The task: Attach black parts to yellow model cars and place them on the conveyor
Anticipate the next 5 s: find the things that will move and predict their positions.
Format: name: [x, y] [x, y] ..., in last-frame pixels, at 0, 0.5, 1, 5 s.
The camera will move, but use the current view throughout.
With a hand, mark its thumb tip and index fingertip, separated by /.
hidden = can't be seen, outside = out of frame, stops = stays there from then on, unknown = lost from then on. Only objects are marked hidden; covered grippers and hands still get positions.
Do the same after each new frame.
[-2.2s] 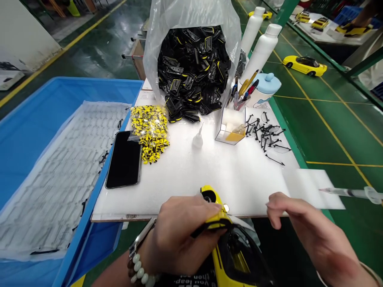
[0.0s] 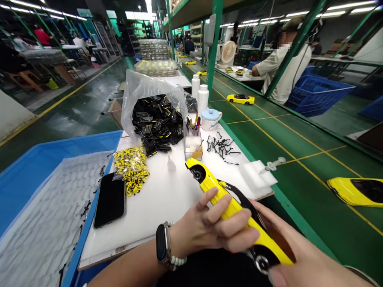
yellow model car: [239, 215] [225, 188] [215, 192] [224, 106]
left hand: [232, 230]/[249, 245] [217, 209]/[207, 183] [231, 224]/[206, 192] unknown
right hand: [261, 269]/[242, 202] [248, 229]/[272, 186] [242, 229]/[265, 196] unknown

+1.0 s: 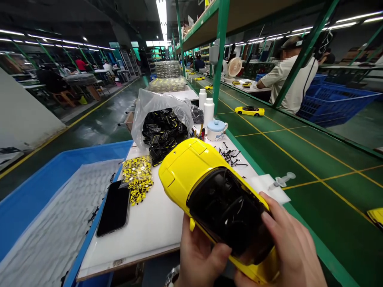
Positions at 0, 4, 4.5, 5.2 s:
yellow model car: [218, 207] [235, 122] stops
yellow model car: [377, 218] hidden [193, 213] [116, 257]

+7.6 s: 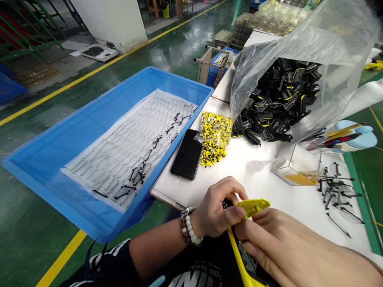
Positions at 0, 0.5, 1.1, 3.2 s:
yellow model car: [247, 254] [247, 258] [252, 278] [282, 280]
left hand: [245, 214]/[247, 205] [244, 217]/[247, 209] [228, 207]/[245, 221] [264, 216]/[269, 229]
right hand: [247, 241]/[242, 253] [251, 248]/[260, 269] [280, 231]/[278, 226] [285, 235]/[280, 219]

